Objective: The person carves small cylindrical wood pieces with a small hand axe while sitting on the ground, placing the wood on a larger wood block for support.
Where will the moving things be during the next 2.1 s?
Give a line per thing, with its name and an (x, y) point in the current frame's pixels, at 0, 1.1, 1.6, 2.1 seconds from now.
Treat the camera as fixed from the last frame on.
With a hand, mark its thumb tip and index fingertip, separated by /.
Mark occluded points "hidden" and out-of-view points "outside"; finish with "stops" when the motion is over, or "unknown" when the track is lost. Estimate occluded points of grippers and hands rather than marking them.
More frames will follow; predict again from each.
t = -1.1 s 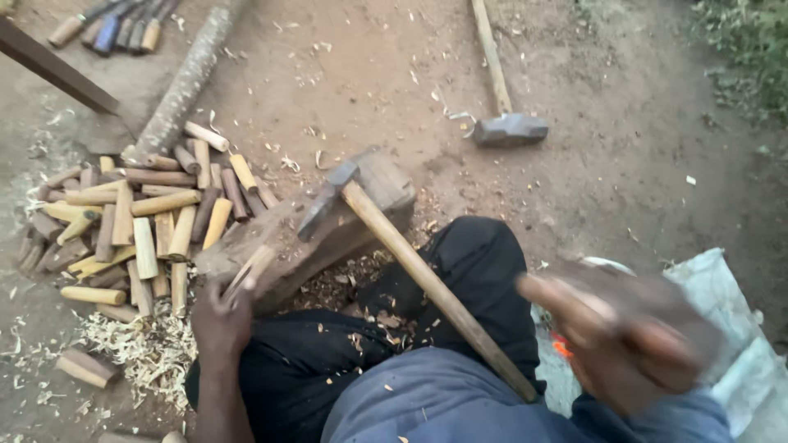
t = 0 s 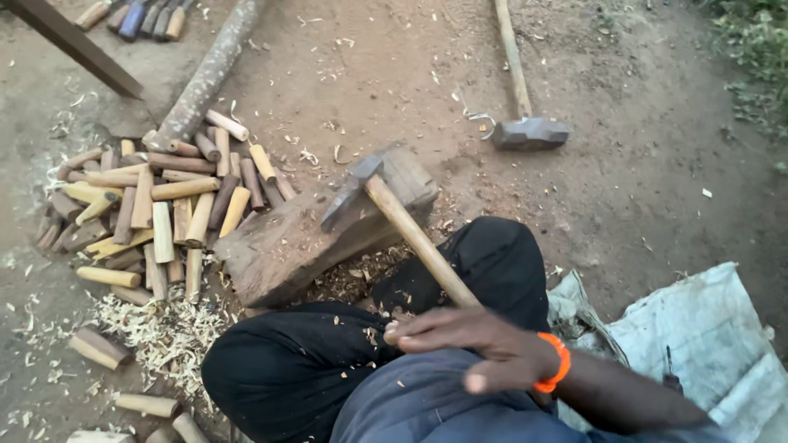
left hand: (283, 309)/(275, 295) (315, 380)/(333, 339) (327, 381)/(330, 355) (214, 246)/(197, 240)
right hand: (473, 401)/(401, 356) (458, 386)/(408, 346) (453, 322)/(434, 291) (432, 266)/(425, 230)

